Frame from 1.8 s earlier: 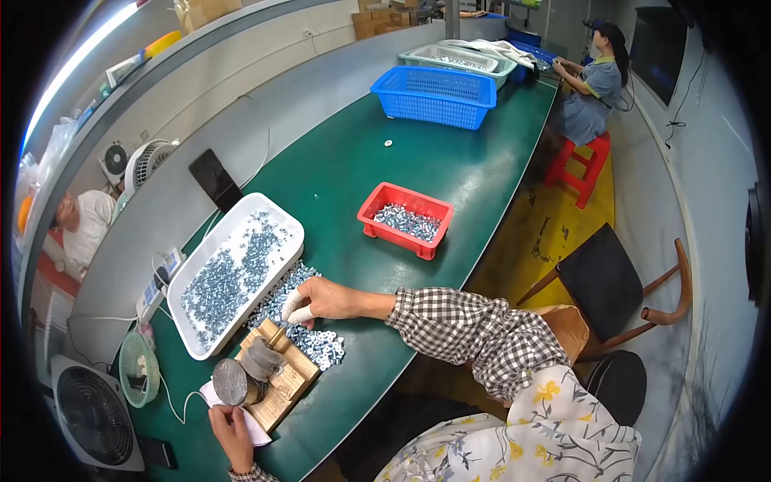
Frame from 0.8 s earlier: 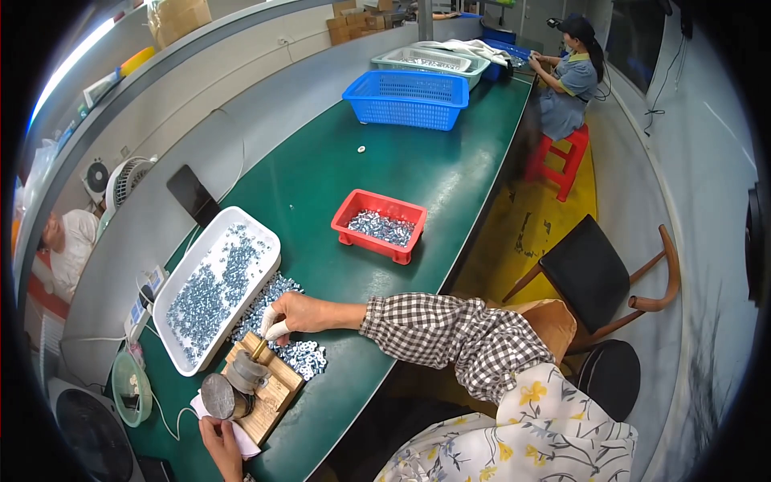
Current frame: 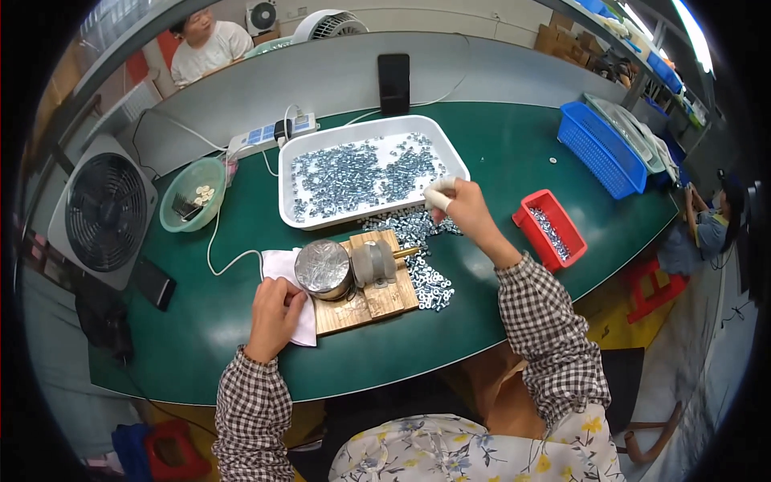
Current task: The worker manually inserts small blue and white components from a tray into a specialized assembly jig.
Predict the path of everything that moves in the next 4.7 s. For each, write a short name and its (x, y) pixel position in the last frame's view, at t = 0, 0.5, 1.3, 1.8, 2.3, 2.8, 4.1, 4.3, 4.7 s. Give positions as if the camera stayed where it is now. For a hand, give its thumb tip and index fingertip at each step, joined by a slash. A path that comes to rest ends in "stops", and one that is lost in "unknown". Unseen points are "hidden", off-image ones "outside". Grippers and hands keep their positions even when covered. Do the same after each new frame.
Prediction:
right hand: (426, 198)/(424, 199) (433, 256)/(435, 249) (439, 248)/(435, 242) (437, 251)/(434, 246) (426, 252)/(422, 249) (420, 247)/(418, 250) (436, 245)/(435, 238) (438, 243)/(433, 242) (436, 250)/(430, 244)

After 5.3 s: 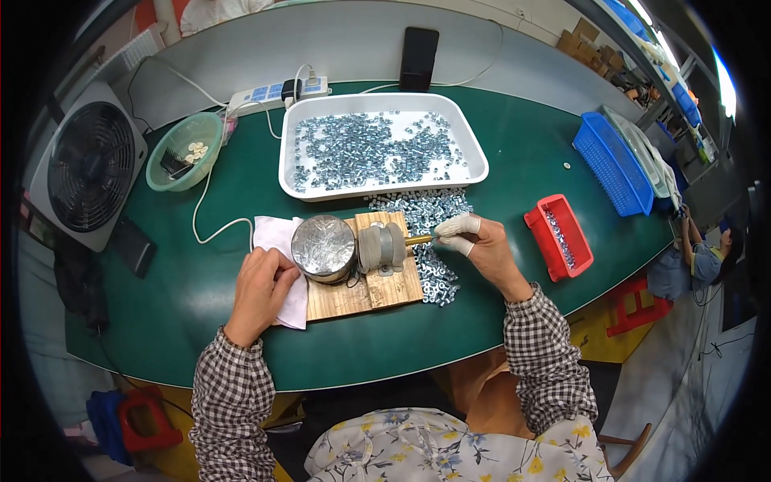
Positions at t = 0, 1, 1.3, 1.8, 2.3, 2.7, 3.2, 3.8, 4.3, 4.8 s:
small blue metal part: (436, 237) (438, 238) (435, 238) (422, 238) (417, 232) hidden hidden hidden hidden hidden
left hand: (294, 274)/(285, 274) (295, 278)/(286, 278) (294, 273)/(285, 272) (281, 280)/(274, 278) (276, 273)/(268, 275) (274, 271)/(266, 273) unknown
right hand: (443, 242)/(440, 234) (444, 243)/(440, 236) (442, 242)/(439, 235) (428, 238)/(426, 235) (423, 232)/(421, 235) (438, 179)/(437, 173) (418, 244)/(419, 234) (428, 229)/(419, 225) (424, 236)/(417, 236) (421, 237)/(415, 236)

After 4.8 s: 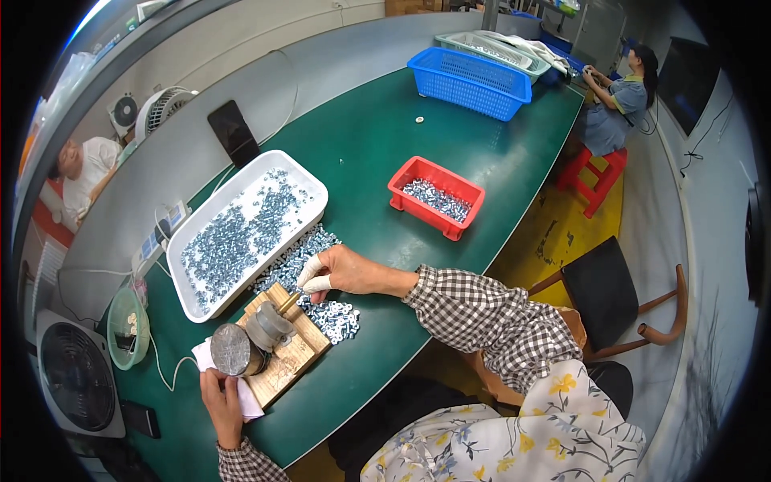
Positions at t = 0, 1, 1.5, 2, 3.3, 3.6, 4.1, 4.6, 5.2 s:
small blue metal part: (300, 289) (290, 226) hidden hidden hidden hidden hidden hidden hidden
small blue metal part: hidden hidden (321, 283) (317, 278) (303, 287) hidden hidden hidden hidden
right hand: (305, 291)/(302, 292) (297, 234)/(297, 234) (327, 284)/(322, 274) (323, 275)/(319, 274) (307, 287)/(308, 289) (291, 247)/(289, 245) (367, 307)/(354, 291) (339, 279)/(334, 270) (328, 271)/(329, 267)

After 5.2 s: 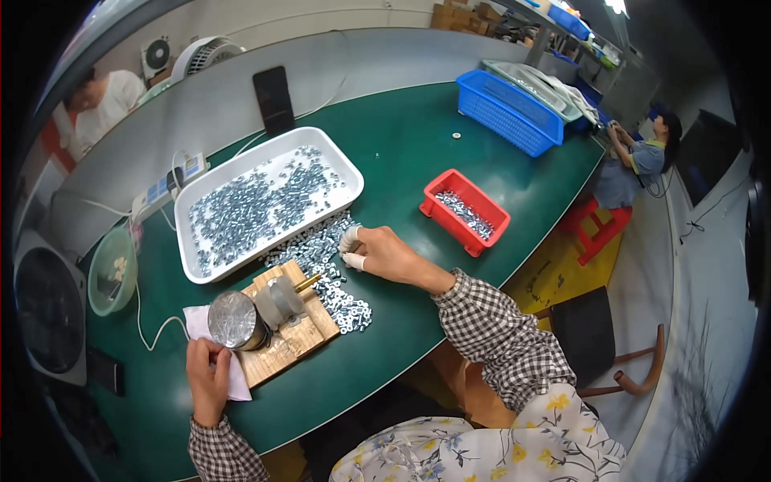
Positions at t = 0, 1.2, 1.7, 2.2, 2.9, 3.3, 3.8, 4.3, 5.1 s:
small blue metal part: hidden (320, 271) (320, 272) (332, 253) hidden hidden hidden hidden hidden
small blue metal part: hidden hidden hidden hidden (350, 272) (345, 261) (338, 267) (324, 273) hidden
right hand: (347, 259)/(348, 255) (327, 273)/(324, 270) (324, 274)/(321, 271) (335, 254)/(335, 255) (356, 276)/(356, 266) (350, 263)/(348, 262) (345, 268)/(339, 263) (330, 274)/(327, 272) (330, 242)/(328, 230)

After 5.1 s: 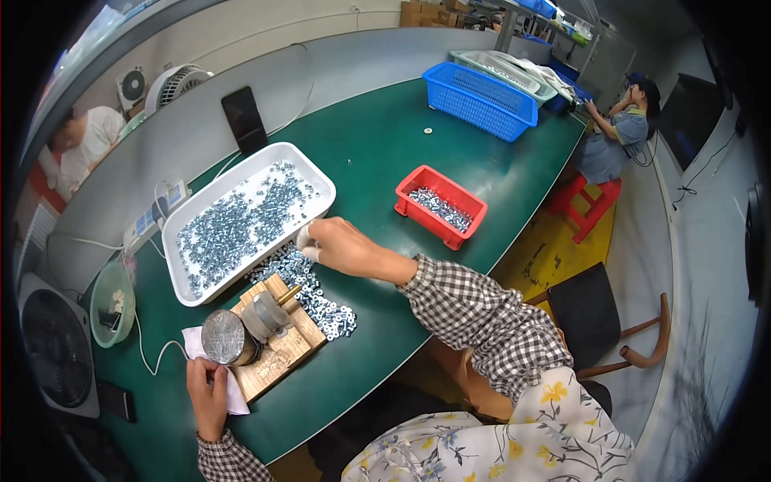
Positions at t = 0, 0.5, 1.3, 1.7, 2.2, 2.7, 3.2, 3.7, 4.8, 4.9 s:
left hand: (219, 372)/(214, 376) (220, 373)/(214, 377) (226, 370)/(220, 372) (228, 367)/(221, 370) (227, 365)/(220, 368) (231, 367)/(224, 371) (238, 362)/(230, 364) (228, 369)/(221, 371) (242, 379)/(233, 382) (243, 379)/(234, 382)
right hand: (307, 254)/(303, 243) (322, 291)/(319, 284) (324, 266)/(324, 265) (321, 273)/(317, 271) (321, 276)/(317, 272) (320, 276)/(318, 274) (309, 208)/(303, 203) (344, 264)/(334, 251) (245, 137)/(269, 120) (243, 135)/(269, 118)

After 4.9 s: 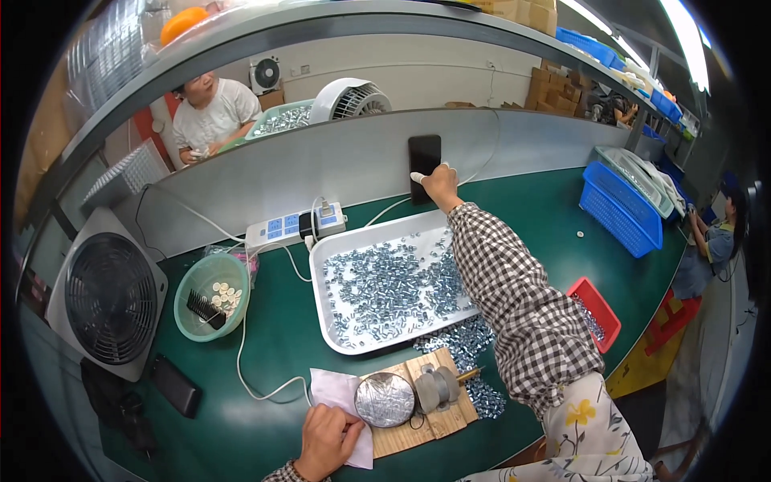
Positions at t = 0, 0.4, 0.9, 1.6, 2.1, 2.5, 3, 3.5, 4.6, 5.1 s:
black smartphone: (425, 167) (422, 167) (422, 166) (422, 166) (431, 167) (454, 161) (496, 197) (509, 220) (484, 214) (485, 218)
left hand: (360, 428)/(350, 430) (359, 427)/(352, 426) (358, 427)/(351, 428) (358, 427)/(351, 427) (358, 429)/(350, 428) (362, 429)/(353, 429) (361, 424)/(351, 424) (356, 424)/(346, 425) (346, 428)/(339, 430) (343, 418)/(337, 421)
right hand: (409, 180)/(435, 171) (403, 177)/(437, 167) (406, 179)/(432, 172) (405, 180)/(436, 169) (413, 178)/(443, 169) (438, 173)/(464, 166) (485, 206)/(504, 193) (496, 231)/(511, 220) (483, 215)/(493, 205) (516, 326)/(510, 313)

